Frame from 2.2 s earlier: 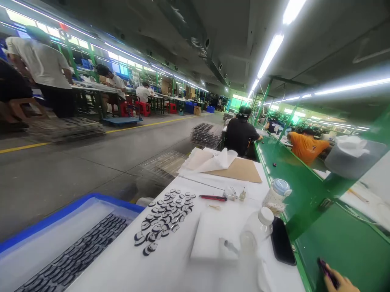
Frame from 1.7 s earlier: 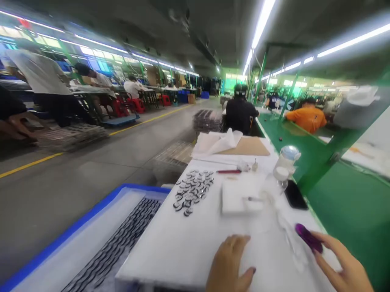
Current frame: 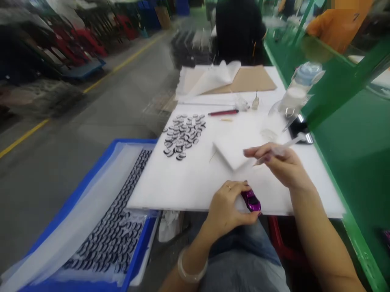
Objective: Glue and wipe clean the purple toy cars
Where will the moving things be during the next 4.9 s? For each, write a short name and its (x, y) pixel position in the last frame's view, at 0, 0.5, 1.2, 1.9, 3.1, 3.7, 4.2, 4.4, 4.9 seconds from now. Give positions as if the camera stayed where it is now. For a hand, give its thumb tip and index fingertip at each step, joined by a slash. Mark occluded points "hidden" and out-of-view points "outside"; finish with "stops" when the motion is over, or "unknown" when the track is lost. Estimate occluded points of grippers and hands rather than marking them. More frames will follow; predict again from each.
purple toy car: (251, 200) (249, 198) (249, 199) (249, 197) (251, 200) (246, 193) stops
glue syringe: (277, 151) (281, 179) (279, 181) (286, 200) hidden (245, 130) stops
thin toothpick: hidden (259, 167) (259, 167) (259, 167) (259, 167) (255, 170) (251, 197) (263, 197) hidden
left hand: (255, 211)/(251, 189) (253, 208)/(250, 188) (253, 209)/(250, 187) (256, 208)/(249, 188) (258, 212)/(250, 191) (249, 200)/(246, 179) (251, 201)/(246, 181) (250, 201)/(246, 182) (246, 202)/(246, 182)
right hand: (267, 153)/(259, 159) (312, 166)/(286, 192) (317, 170)/(284, 192) (279, 191)/(284, 212) (338, 139)/(285, 160) (263, 167)/(261, 168) (255, 200)/(257, 205) (261, 194)/(263, 199) (266, 163)/(265, 164)

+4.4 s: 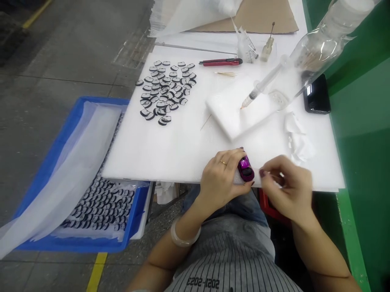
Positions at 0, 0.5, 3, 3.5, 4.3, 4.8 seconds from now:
purple toy car: (246, 168) (243, 168) (240, 155) stops
white wiping cloth: (298, 139) (298, 139) hidden (364, 72) (382, 154) (255, 165)
thin toothpick: (267, 174) hidden (258, 143) stops
small dark toy car window piece: hidden hidden hidden hidden (245, 162) (235, 165)
right hand: (265, 171)/(267, 176) (273, 135)/(272, 136) unknown

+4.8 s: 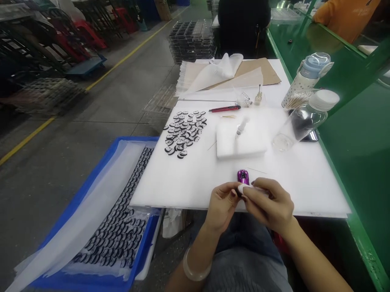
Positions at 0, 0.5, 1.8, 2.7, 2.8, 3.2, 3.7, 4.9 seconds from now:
white wiping cloth: (251, 191) (243, 194) (276, 202) (238, 196) (242, 201) (303, 185) (314, 191) (287, 189)
small dark toy car window piece: (238, 191) (236, 193) (236, 188) (231, 198) (234, 198) (241, 189) (245, 187) (244, 189)
left hand: (238, 191)/(242, 186) (240, 192)/(243, 188) (235, 191)/(237, 184) (235, 198)/(237, 192) (234, 197)/(237, 191) (243, 194)/(243, 187) (249, 193)/(247, 185) (244, 197)/(246, 193)
right hand: (251, 195)/(245, 192) (248, 200)/(242, 199) (278, 191)/(283, 195) (240, 202)/(235, 197) (248, 203)/(243, 199) (330, 172)/(326, 175) (339, 178)/(331, 188) (252, 187)/(255, 191)

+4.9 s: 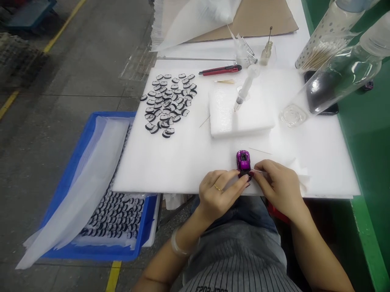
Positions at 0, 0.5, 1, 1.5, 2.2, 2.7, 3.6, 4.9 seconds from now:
purple toy car: (244, 164) (244, 165) (244, 167) (245, 170) (373, 174) hidden hidden hidden
purple toy car: hidden hidden hidden hidden hidden hidden (336, 142) (247, 175)
glue syringe: (246, 87) (246, 87) (246, 87) (246, 87) (246, 87) (246, 87) (246, 87) (304, 169)
white wiping cloth: (297, 174) (297, 174) (297, 174) (321, 156) (310, 146) stops
left hand: (245, 181)/(246, 177) (241, 177)/(247, 170) (250, 182)/(247, 156) (242, 167)/(247, 156) outside (268, 277)/(273, 289) (241, 173)/(244, 162) (250, 186)/(250, 166)
right hand: (253, 170)/(256, 174) (252, 168)/(256, 172) (249, 166)/(257, 174) (332, 133)/(342, 134) (358, 178)/(385, 170) (379, 144)/outside (336, 155)/(333, 138) outside/(306, 187)

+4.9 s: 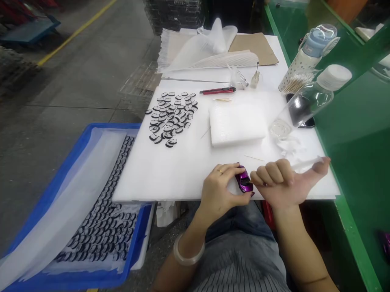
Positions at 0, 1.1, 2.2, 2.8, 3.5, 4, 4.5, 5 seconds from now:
purple toy car: (244, 179) (244, 179) (244, 180) (238, 167) (243, 167) (248, 168) stops
glue syringe: (289, 169) (287, 182) (284, 116) (260, 122) stops
white wiping cloth: (291, 148) (291, 148) hidden (289, 155) (283, 181) (284, 186) (323, 198) (310, 188)
left hand: (247, 189)/(246, 171) (247, 189)/(246, 172) (248, 192)/(245, 172) (238, 178)/(241, 164) (267, 162)/(268, 171) (243, 162)/(244, 157) (300, 217)/(273, 165) (263, 182)/(264, 180)
right hand: (351, 159)/(292, 184) (333, 182)/(282, 192) (289, 113)/(255, 131) (301, 142)/(301, 143) (337, 165)/(322, 176) (321, 184)/(330, 171) (382, 216)/(389, 187) (345, 185)/(371, 170)

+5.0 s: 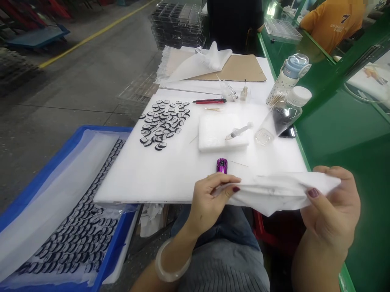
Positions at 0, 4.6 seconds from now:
white wiping cloth: (283, 191) (331, 128)
left hand: (239, 184)/(241, 183) (197, 175)/(200, 170)
right hand: (307, 187)/(326, 174) (365, 110)/(351, 128)

